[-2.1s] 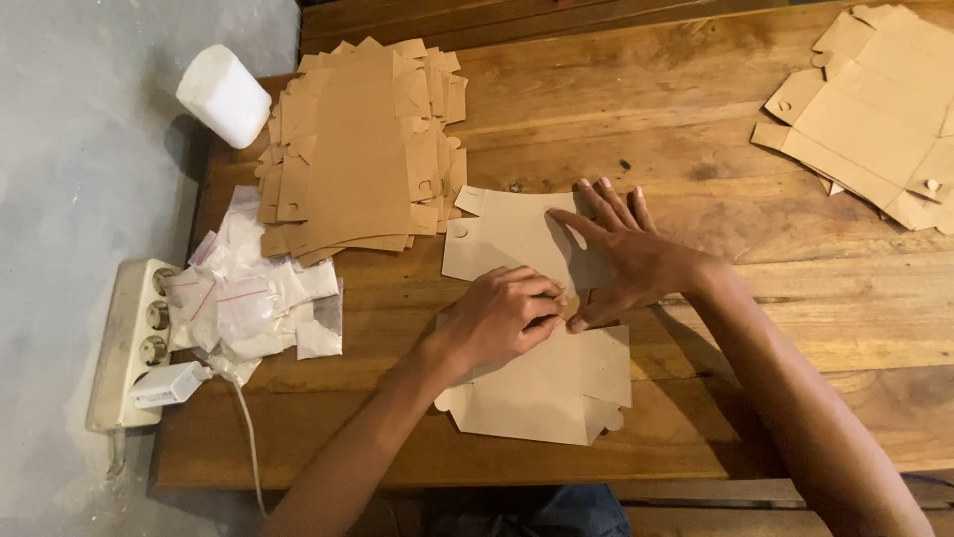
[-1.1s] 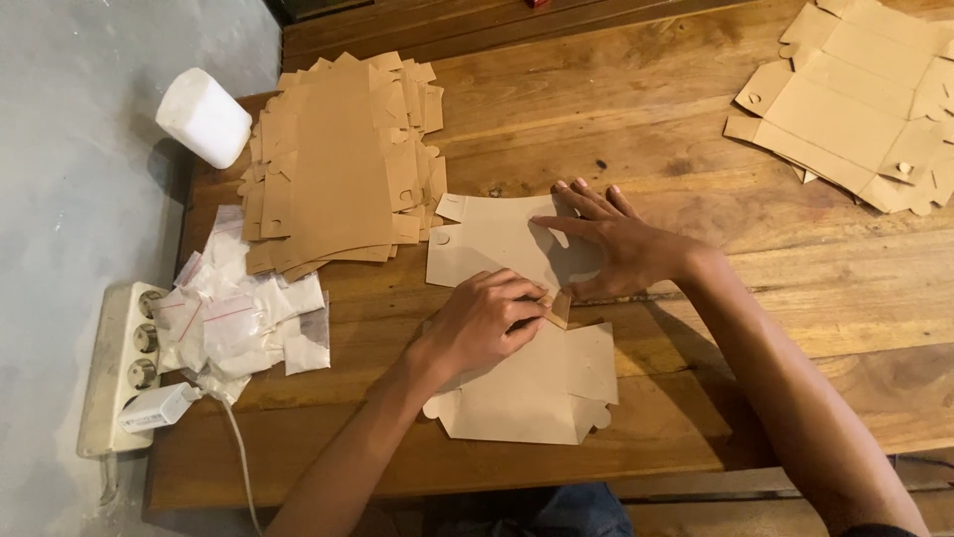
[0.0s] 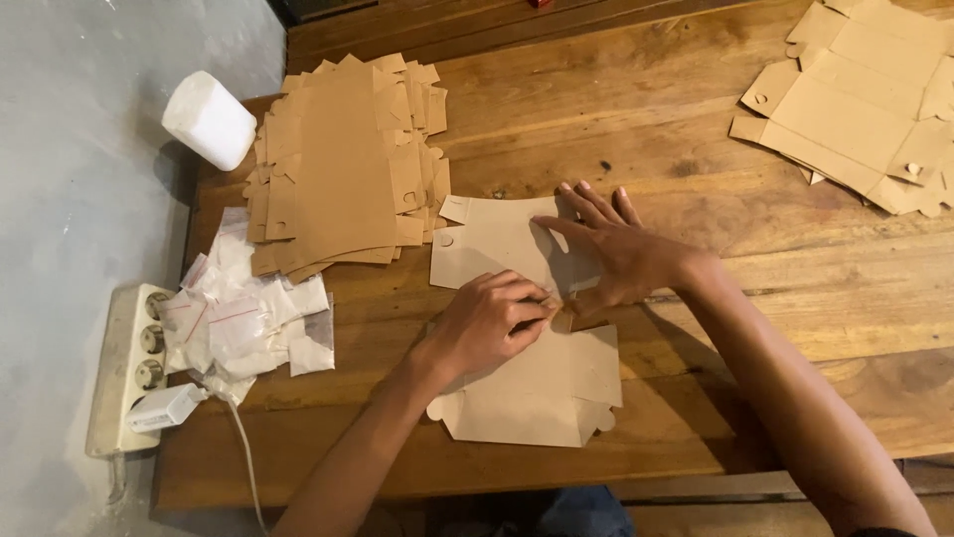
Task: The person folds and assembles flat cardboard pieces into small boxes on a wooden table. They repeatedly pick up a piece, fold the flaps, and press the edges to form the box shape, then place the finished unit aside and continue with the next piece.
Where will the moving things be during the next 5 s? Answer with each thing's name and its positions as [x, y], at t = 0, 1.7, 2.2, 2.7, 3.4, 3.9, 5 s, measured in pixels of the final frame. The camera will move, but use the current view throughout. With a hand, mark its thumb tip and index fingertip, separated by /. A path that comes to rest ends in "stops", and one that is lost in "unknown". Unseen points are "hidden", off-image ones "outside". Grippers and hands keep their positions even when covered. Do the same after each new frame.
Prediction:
flat die-cut cardboard box blank: [520, 321] [524, 308] [523, 310] [523, 314] [528, 312] [524, 309] [537, 251]
right hand: [571, 318]/[538, 220] [573, 287]/[544, 215] [566, 316]/[543, 217] [577, 290]/[546, 214] [568, 329]/[538, 209] [575, 303]/[537, 227] [608, 184]/[602, 179]

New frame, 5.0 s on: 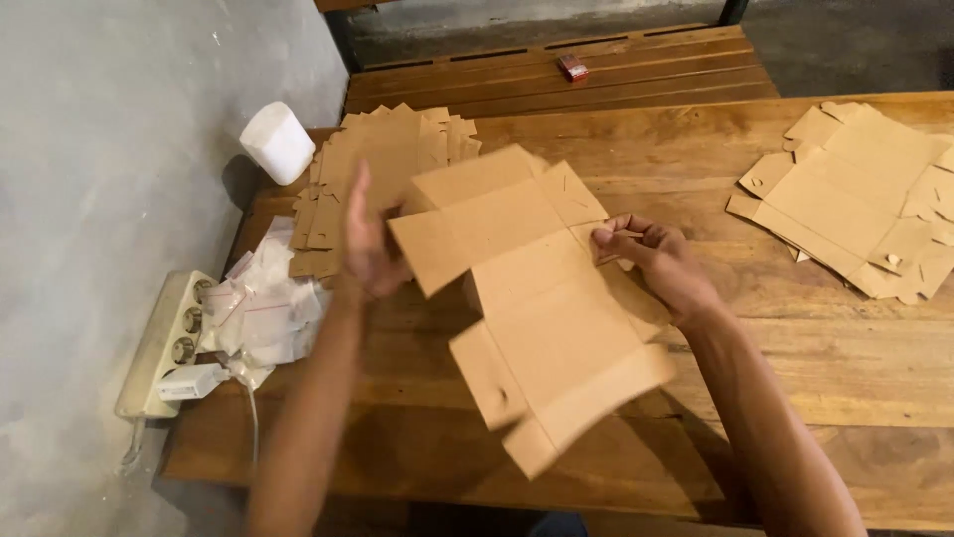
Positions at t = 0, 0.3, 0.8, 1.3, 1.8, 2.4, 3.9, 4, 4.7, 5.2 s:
flat die-cut cardboard box blank: [534, 291] [549, 311] [537, 307] [495, 324] [500, 324] [512, 331] [506, 329] [506, 332] [510, 329] [512, 324]
left hand: [365, 165]/[423, 194] [481, 271]/[487, 248] [457, 299]/[447, 251] [454, 291]/[446, 248] [518, 319]/[506, 291] [522, 366]/[542, 309] [519, 363]/[528, 294] [517, 364]/[524, 297] [520, 365]/[528, 296] [528, 358]/[507, 253]
right hand: [603, 241]/[599, 237] [589, 267]/[594, 267] [596, 291]/[606, 283] [554, 342]/[563, 332] [540, 332]/[533, 314] [560, 356]/[567, 317] [521, 389]/[516, 268] [519, 388]/[512, 270] [534, 377]/[520, 271] [542, 372]/[535, 250]

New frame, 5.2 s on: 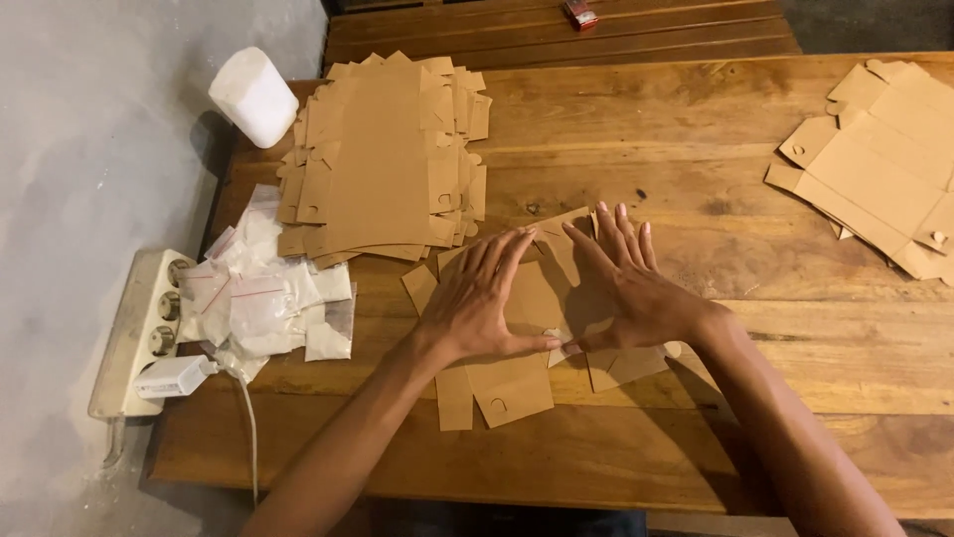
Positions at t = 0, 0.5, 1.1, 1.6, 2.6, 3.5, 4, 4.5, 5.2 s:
left hand: [559, 352]/[533, 233] [553, 355]/[534, 237] [551, 349]/[539, 261] [555, 346]/[538, 278] stops
right hand: [570, 363]/[561, 228] [546, 368]/[539, 240] [578, 351]/[588, 210] [569, 361]/[564, 228] [570, 349]/[577, 221] [552, 373]/[550, 236] [586, 348]/[587, 221] [560, 364]/[554, 241] [573, 353]/[580, 223]

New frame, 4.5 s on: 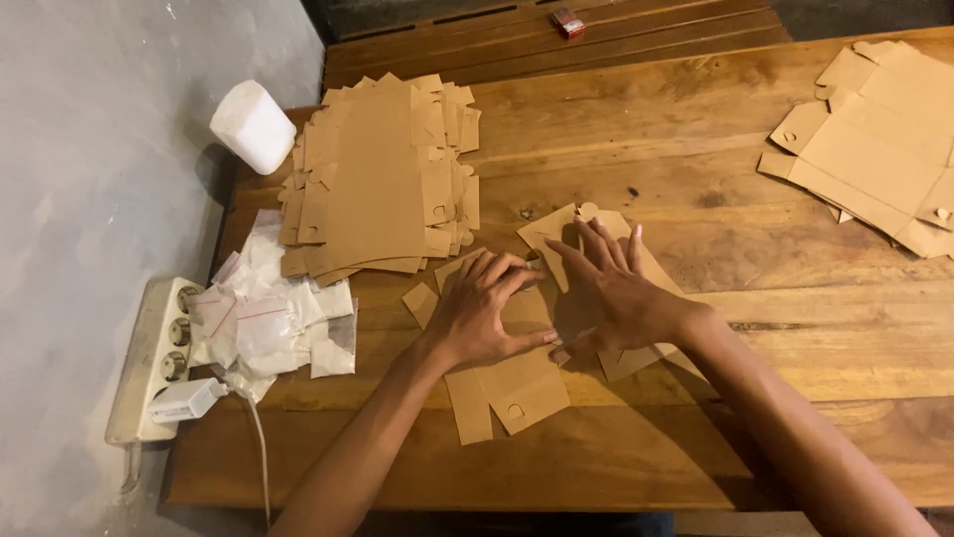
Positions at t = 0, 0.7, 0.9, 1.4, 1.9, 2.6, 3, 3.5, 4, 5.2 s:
flat die-cut cardboard box blank: [541, 313] [541, 313] [542, 314] [541, 315] [541, 318] [541, 318] [541, 317] [543, 315] [542, 316] [579, 345]
left hand: [554, 345]/[538, 284] [553, 347]/[539, 284] [553, 347]/[539, 284] [555, 346]/[538, 284] [554, 347]/[540, 283] [553, 347]/[539, 284] [553, 345]/[532, 289] [555, 346]/[540, 285] [554, 347]/[537, 285] [567, 376]/[577, 324]
right hand: [561, 368]/[548, 246] [574, 356]/[572, 226] [580, 351]/[577, 225] [551, 374]/[540, 251] [568, 366]/[555, 241] [564, 365]/[557, 240] [530, 394]/[525, 269] [579, 350]/[575, 225] [567, 367]/[554, 243] [575, 298]/[583, 215]

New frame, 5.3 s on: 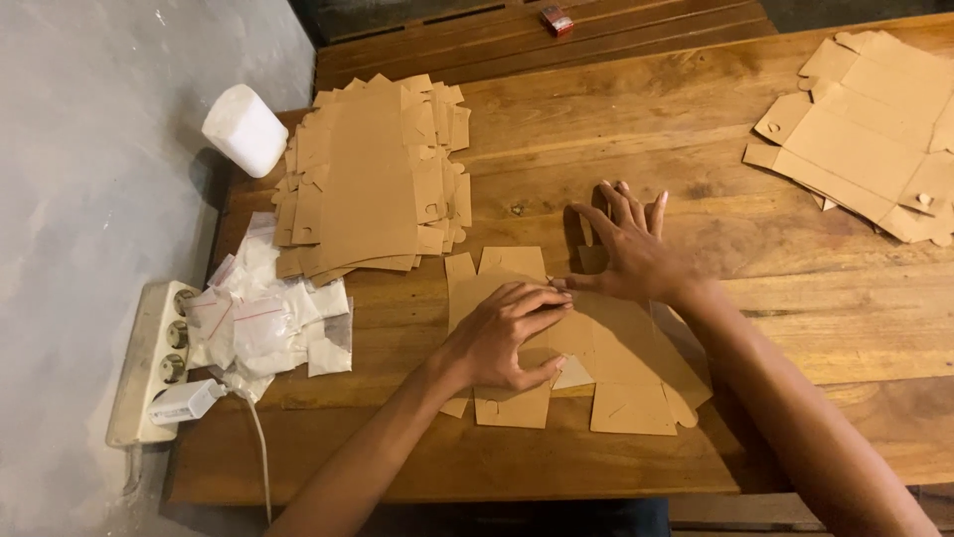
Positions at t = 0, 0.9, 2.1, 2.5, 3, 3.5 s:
right hand: [560, 286]/[573, 205] [579, 287]/[586, 207] [542, 276]/[559, 211] [575, 286]/[577, 211] [581, 288]/[581, 210] [543, 277]/[555, 217]

